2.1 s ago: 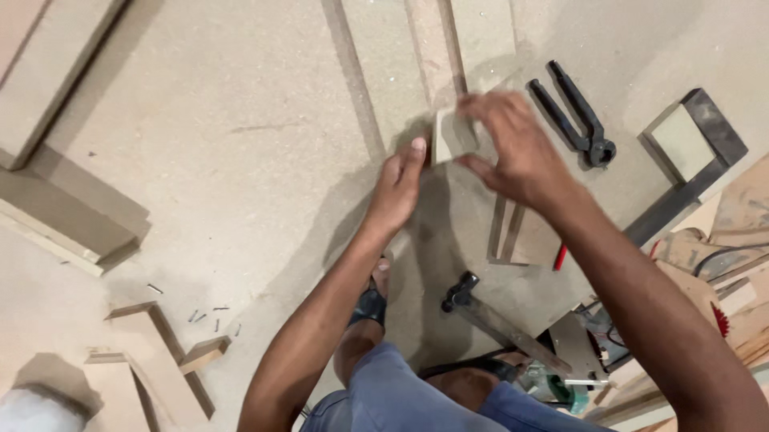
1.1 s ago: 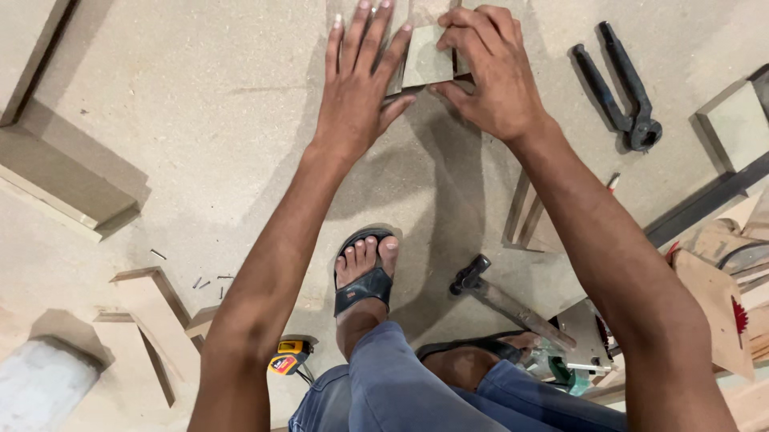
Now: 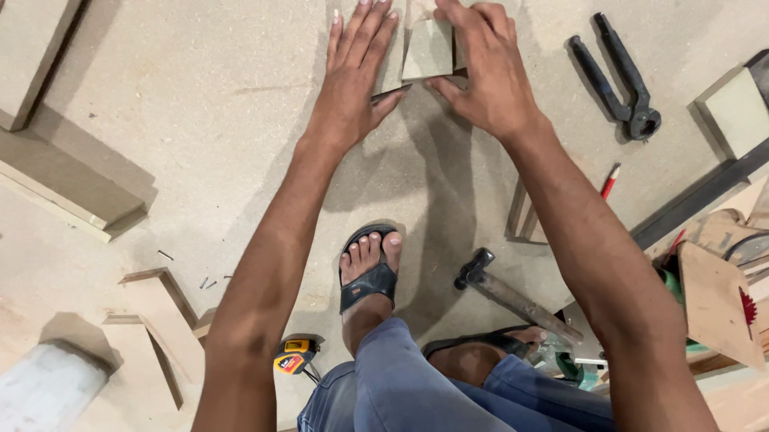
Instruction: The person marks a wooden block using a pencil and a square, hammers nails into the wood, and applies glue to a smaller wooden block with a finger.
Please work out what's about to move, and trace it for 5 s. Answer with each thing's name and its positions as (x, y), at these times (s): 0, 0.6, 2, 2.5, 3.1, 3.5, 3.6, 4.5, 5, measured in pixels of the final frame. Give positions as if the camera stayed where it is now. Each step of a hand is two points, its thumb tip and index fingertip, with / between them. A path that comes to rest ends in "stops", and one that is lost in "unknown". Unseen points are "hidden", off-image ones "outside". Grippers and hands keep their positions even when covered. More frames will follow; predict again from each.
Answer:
small pale wooden block: (429, 49) (432, 52) (440, 37) (430, 63) (438, 45) (426, 51) (427, 51) (431, 53) (431, 46)
left hand: (403, 97)/(395, 13) (406, 96)/(394, 14) (407, 95)/(392, 13) (409, 98)/(393, 14) (410, 102)/(384, 9) (411, 101)/(390, 10) (411, 101)/(390, 12) (417, 89)/(425, 15) (417, 83)/(424, 6)
right hand: (431, 82)/(440, 3) (431, 81)/(449, 30) (436, 76)/(462, 11) (424, 92)/(435, 18) (453, 22)/(462, 57) (444, 53)/(453, 15) (445, 58)/(457, 9) (445, 71)/(431, 90) (442, 70)/(422, 87)

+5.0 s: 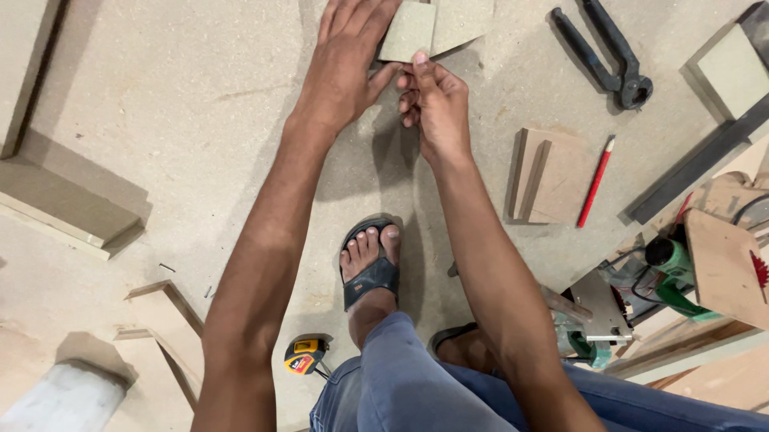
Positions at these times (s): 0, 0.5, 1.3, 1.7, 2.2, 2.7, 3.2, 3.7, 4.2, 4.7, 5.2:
small pale wooden block: (407, 32) (408, 37) (382, 18) (406, 36) (407, 31) (409, 31) (407, 35) (408, 34) (406, 47) stops
left hand: (398, 72)/outside (390, 88)/(382, 30) (363, 43)/(356, 39) (383, 68)/(375, 67) (386, 65)/(379, 67) (389, 66)/(383, 64) (388, 75)/(377, 68) (387, 83)/(379, 60) (386, 84)/(379, 73) (387, 83)/(379, 71) (382, 87)/(376, 63)
right hand: (421, 55)/(404, 75) (422, 55)/(407, 77) (476, 72)/(454, 92) (478, 73)/(454, 92) (474, 75)/(452, 93) (468, 76)/(450, 90) (463, 78)/(450, 89) (426, 69)/(442, 24) (416, 75)/(410, 12) (419, 68)/(409, 4) (419, 70)/outside

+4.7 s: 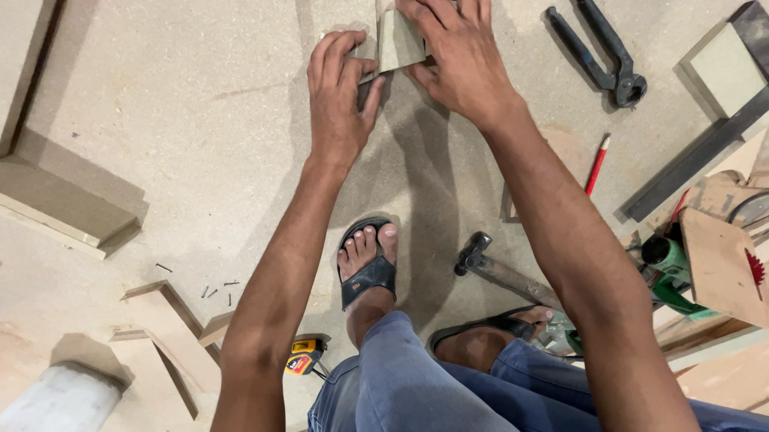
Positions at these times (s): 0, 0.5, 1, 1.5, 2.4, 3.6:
left hand: (382, 81)/(374, 70) (377, 86)/(371, 61) (373, 86)/(368, 54) (371, 84)/(367, 54) (379, 83)/(376, 41) (365, 83)/(379, 41)
right hand: (414, 67)/(403, 3) (414, 69)/outside (417, 28)/(418, 18) (398, 72)/(408, 4) (402, 85)/(408, 9) (413, 72)/(408, 8)

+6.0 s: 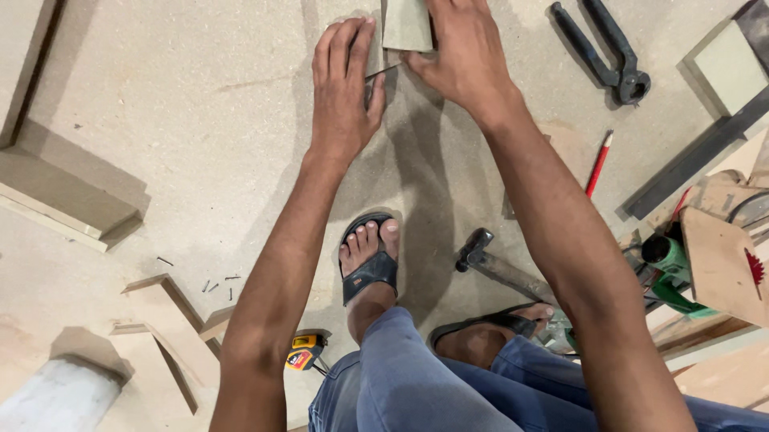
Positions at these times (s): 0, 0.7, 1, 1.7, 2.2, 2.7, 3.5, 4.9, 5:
small pale wooden block: (407, 23) (403, 20) (423, 15) (405, 31) stops
left hand: (379, 76)/(368, 22) (378, 76)/(370, 23) (377, 78)/(369, 21) (375, 77)/(368, 22) (385, 75)/(371, 24) (387, 76)/(372, 26) (386, 77)/(372, 27) (390, 72)/(391, 31) (392, 73)/(391, 31)
right hand: (408, 56)/outside (401, 58)/outside (421, 47)/(427, 2) (412, 67)/outside (404, 63)/outside (406, 63)/outside (410, 67)/(399, 1) (419, 61)/(420, 20) (419, 60)/(422, 11)

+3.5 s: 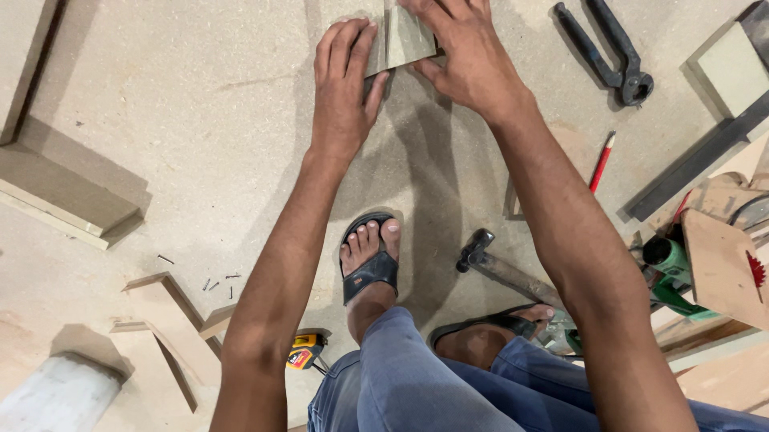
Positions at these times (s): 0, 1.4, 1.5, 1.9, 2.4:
left hand: (389, 76)/(376, 26) (393, 72)/(394, 30) (395, 73)/(394, 30) (401, 71)/(386, 18) (403, 69)/(385, 2)
right hand: (413, 67)/(403, 1) (422, 61)/(423, 20) (422, 60)/(426, 11) (423, 66)/outside (421, 54)/outside

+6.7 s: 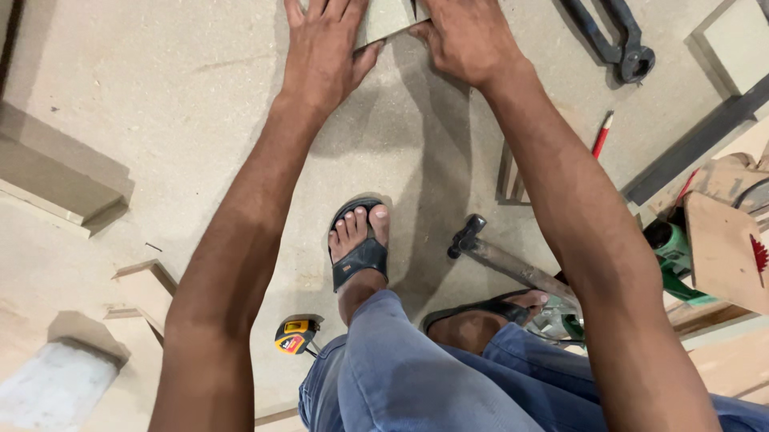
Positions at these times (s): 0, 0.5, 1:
left hand: (377, 45)/outside (378, 44)/outside (402, 37)/outside

